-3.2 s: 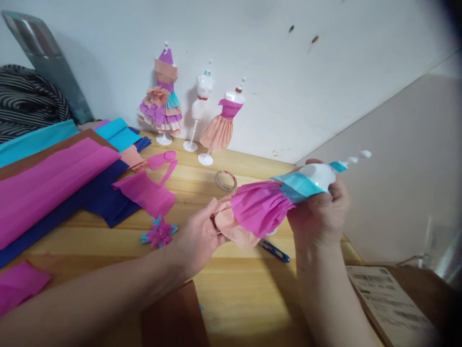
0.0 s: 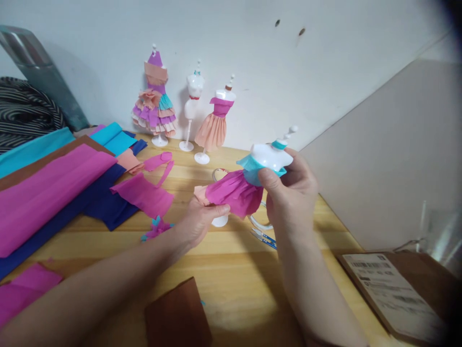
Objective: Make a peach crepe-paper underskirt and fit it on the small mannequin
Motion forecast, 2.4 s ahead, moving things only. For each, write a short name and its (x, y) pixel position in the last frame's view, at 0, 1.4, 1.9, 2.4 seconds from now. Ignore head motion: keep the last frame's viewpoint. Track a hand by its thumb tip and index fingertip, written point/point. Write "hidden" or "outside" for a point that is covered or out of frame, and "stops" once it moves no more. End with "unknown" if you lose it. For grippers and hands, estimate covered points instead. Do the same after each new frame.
left hand: (238, 208)/(236, 188) (239, 215)/(241, 195) (233, 210)/(239, 197) (226, 203)/(231, 206)
right hand: (258, 169)/(270, 150) (269, 169)/(271, 150) (271, 174)/(267, 146) (262, 179)/(258, 144)

